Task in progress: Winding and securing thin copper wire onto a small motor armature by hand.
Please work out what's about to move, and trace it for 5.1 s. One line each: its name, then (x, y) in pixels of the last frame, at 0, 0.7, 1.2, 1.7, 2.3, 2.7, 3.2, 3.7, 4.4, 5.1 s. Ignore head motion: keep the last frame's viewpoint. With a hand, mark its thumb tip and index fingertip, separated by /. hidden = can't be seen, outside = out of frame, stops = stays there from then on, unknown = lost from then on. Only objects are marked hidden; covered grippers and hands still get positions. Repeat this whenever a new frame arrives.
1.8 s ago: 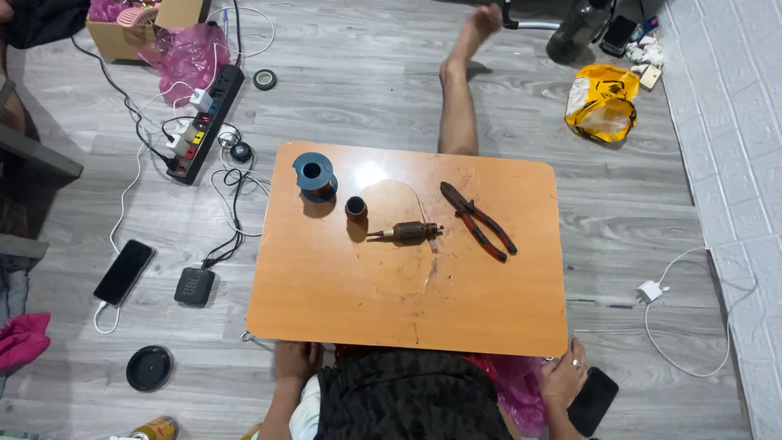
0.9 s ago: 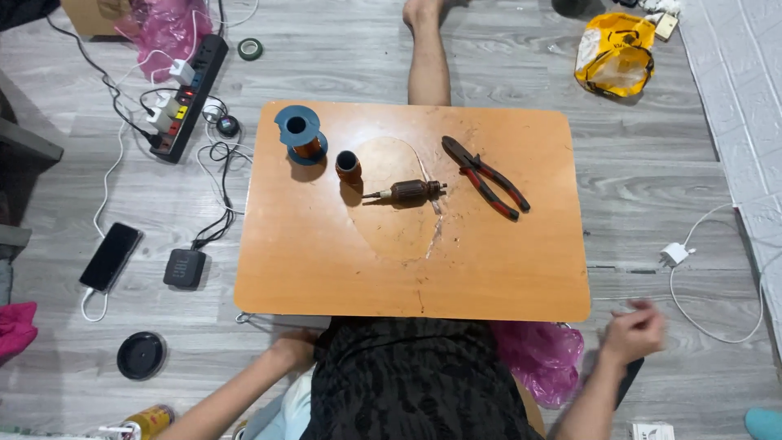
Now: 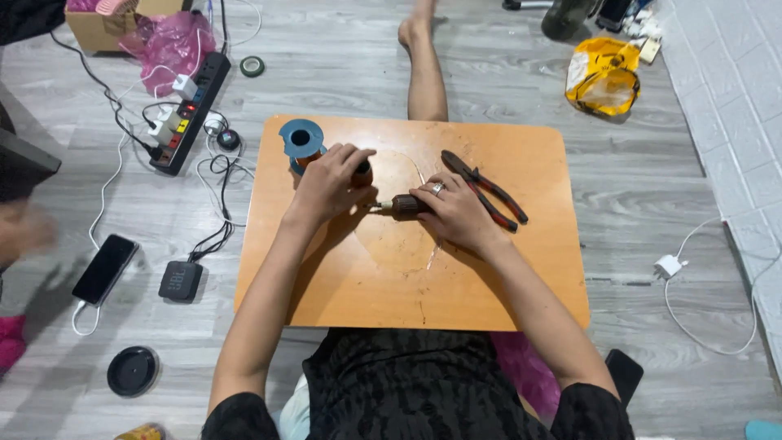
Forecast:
small copper wire spool: (362, 172) (396, 172) (391, 175) (372, 158) stops
left hand: (367, 188)/(373, 151) (396, 188)/(396, 157) (387, 176)/(397, 160) (384, 165)/(370, 140) (383, 166)/(373, 139) (373, 169)/(372, 139) (374, 169)/(366, 141) (375, 171)/(366, 144) (421, 230)/(418, 200) (416, 222)/(416, 190)
right hand: (416, 214)/(413, 190) (410, 208)/(408, 192) (456, 173)/(448, 175) (497, 160)/(487, 161) (564, 146)/(553, 139) (600, 151)/(587, 136) (649, 160)/(657, 143) (600, 149)/(628, 131) (532, 143)/(534, 137) (476, 161)/(468, 160)

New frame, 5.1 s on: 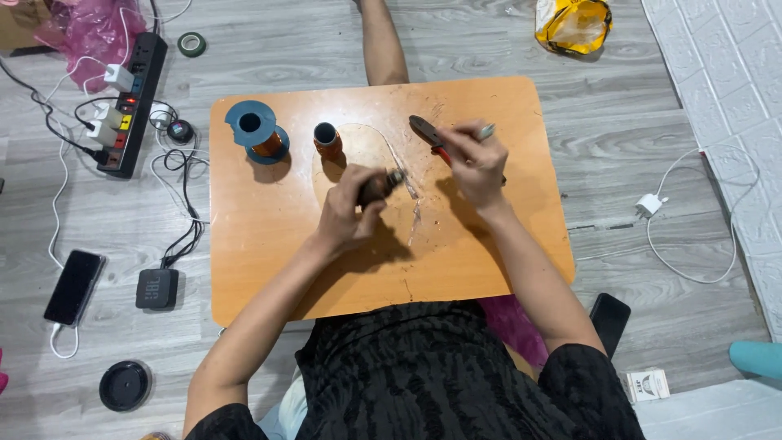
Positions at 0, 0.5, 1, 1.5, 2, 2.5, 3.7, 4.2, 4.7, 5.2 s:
small motor armature: (376, 188) (361, 165) (362, 168) (369, 178) (372, 189) stops
left hand: (390, 202)/(386, 168) (351, 152)/(372, 151) (352, 153)/(371, 150) (371, 166)/(385, 158) (375, 169)/(388, 170) (378, 177)/(391, 172) (394, 185)/(382, 158) (386, 179)/(384, 163) stops
right hand: (445, 131)/(437, 130) (413, 164)/(409, 162) (424, 157)/(420, 156) (407, 169)/(404, 165) (406, 168)/(403, 169) (404, 168)/(400, 169) (407, 163)/(409, 162) (406, 166)/(407, 165) stops

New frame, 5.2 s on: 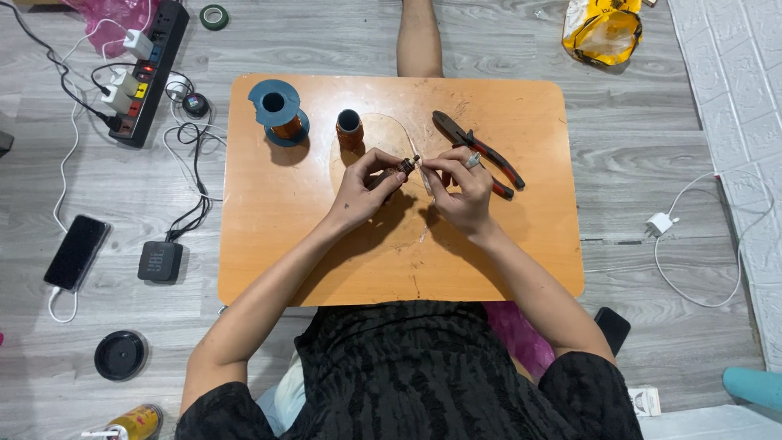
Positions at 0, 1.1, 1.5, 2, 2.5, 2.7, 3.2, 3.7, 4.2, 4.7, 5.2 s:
left hand: (402, 174)/(400, 161) (406, 169)/(401, 162) (407, 168)/(401, 162) (408, 170)/(410, 166) (408, 178)/(409, 165) (402, 179)/(412, 165) (401, 181)/(410, 165) (403, 180)/(407, 166) (401, 185)/(405, 177) stops
right hand: (422, 162)/(422, 164) (423, 164)/(421, 165) (424, 165)/(420, 165) (417, 169)/(416, 167) (415, 174)/(416, 174) (419, 174)/(418, 173) (425, 170)/(417, 173) (421, 173)/(417, 172) (411, 180)/(411, 180) stops

